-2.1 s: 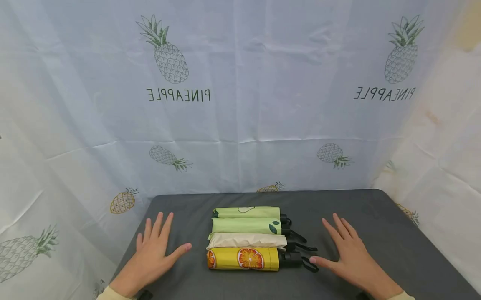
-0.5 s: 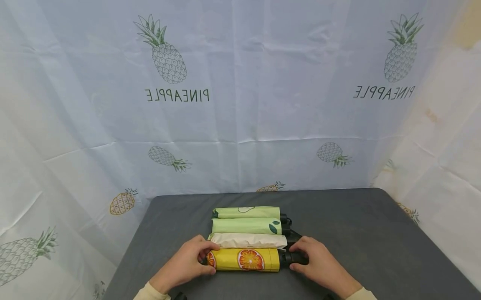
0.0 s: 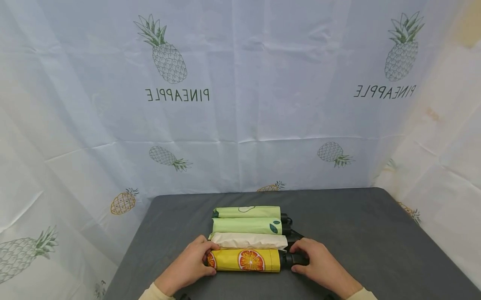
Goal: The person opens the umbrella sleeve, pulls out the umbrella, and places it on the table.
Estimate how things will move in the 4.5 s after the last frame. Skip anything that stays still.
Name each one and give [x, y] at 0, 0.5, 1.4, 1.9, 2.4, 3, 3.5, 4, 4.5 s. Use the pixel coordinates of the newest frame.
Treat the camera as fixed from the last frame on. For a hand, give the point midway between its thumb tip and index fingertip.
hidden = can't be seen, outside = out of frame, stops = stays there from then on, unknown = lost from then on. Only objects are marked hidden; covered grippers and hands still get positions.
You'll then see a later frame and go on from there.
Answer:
yellow orange-print umbrella sleeve: [243, 260] [243, 261] [242, 231] [246, 219] stops
black umbrella with green striped tip: [291, 260] [291, 261] [293, 231] [296, 219] stops
left hand: [217, 267] [218, 268] [215, 237] [227, 221] stops
right hand: [291, 267] [291, 269] [293, 235] [293, 220] [292, 220] [291, 221] [293, 221] [299, 219] [303, 217]

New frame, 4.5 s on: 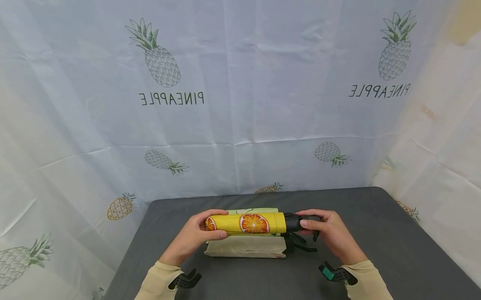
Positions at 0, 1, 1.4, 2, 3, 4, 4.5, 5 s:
yellow orange-print umbrella sleeve: [246, 223] [246, 223] [245, 223] [243, 222] [244, 224] [239, 222] [234, 219] [228, 216]
black umbrella with green striped tip: [296, 223] [298, 222] [299, 222] [300, 221] [303, 221] [305, 220] [309, 218] [315, 216]
left hand: [225, 225] [225, 226] [224, 225] [223, 226] [222, 226] [217, 225] [212, 224] [206, 220]
right hand: [300, 219] [306, 218] [307, 218] [312, 217] [318, 217] [326, 215] [338, 214] [350, 213]

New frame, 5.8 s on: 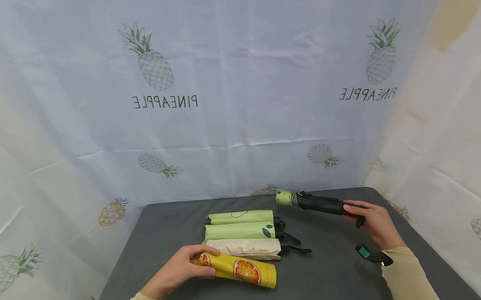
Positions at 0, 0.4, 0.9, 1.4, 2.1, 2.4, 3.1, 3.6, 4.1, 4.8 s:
cream umbrella sleeve: [243, 247] [243, 247] [243, 247] [243, 247] [239, 249] [240, 250] [241, 249] [239, 232] stops
black umbrella with yellow tip: [285, 248] [285, 248] [285, 248] [285, 248] [283, 245] [285, 245] [285, 245] [286, 231] stops
left hand: [216, 265] [214, 274] [219, 276] [199, 250] [207, 256] [206, 260] [203, 261] [202, 239] [209, 236] [215, 235]
right hand: [346, 206] [344, 208] [344, 214] [334, 210] [281, 250] [283, 252] [282, 251] [283, 235] [283, 230] [283, 227]

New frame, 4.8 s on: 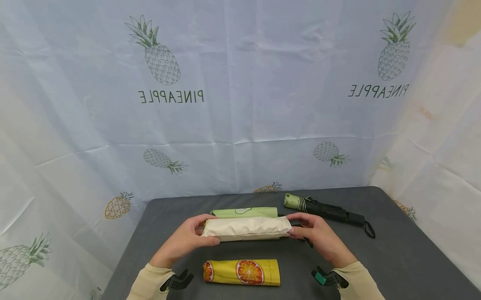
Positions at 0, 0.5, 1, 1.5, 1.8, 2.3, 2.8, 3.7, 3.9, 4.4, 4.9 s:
black umbrella with yellow tip: [295, 227] [295, 228] [297, 228] [297, 231] [298, 229] [300, 227] [301, 226] [304, 225] [305, 224] [306, 224] [310, 222]
right hand: [288, 225] [288, 226] [290, 227] [293, 224] [297, 222] [301, 220] [305, 220] [315, 217] [317, 216] [321, 216] [327, 216]

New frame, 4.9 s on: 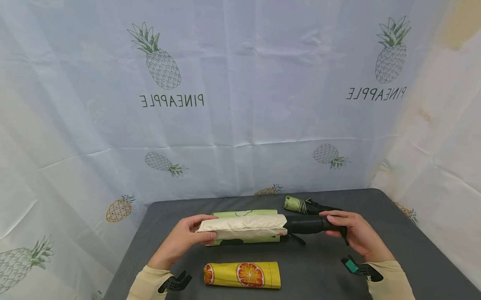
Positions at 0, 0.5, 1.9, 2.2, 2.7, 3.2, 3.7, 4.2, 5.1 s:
cream umbrella sleeve: [242, 227] [242, 227] [234, 253] [236, 254] stops
black umbrella with yellow tip: [310, 224] [311, 225] [347, 229] stops
green leaf-print umbrella sleeve: [247, 240] [247, 240] [247, 240] [247, 240] [247, 240] [247, 240] [247, 240] [243, 229] [243, 232]
left hand: [215, 229] [216, 230] [206, 253] [210, 258] [216, 260] [205, 230] [210, 235] [211, 238] [208, 246]
right hand: [327, 217] [329, 217] [384, 230] [384, 231] [376, 234] [362, 219] [289, 225] [282, 235] [282, 237]

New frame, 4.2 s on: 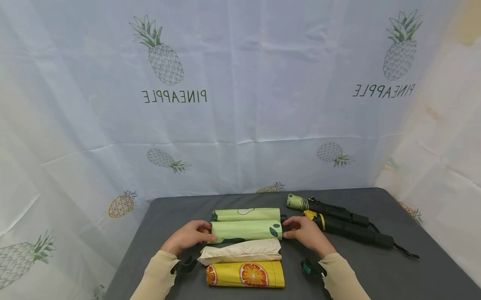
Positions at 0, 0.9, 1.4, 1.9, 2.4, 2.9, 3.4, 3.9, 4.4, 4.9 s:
green leaf-print umbrella sleeve: [247, 230] [246, 233] [243, 225] [243, 220] [246, 217] stops
black umbrella with wrist loop: [286, 229] [287, 231] [286, 226] [289, 217] [291, 214] [294, 213] [294, 213] [296, 213] stops
left hand: [213, 236] [210, 244] [209, 232] [212, 223] [217, 221] [219, 221] [219, 221] [220, 221] [218, 221] [216, 220]
right hand: [284, 234] [285, 235] [283, 229] [283, 219] [284, 215] [288, 213] [290, 213] [293, 212] [299, 210] [305, 208]

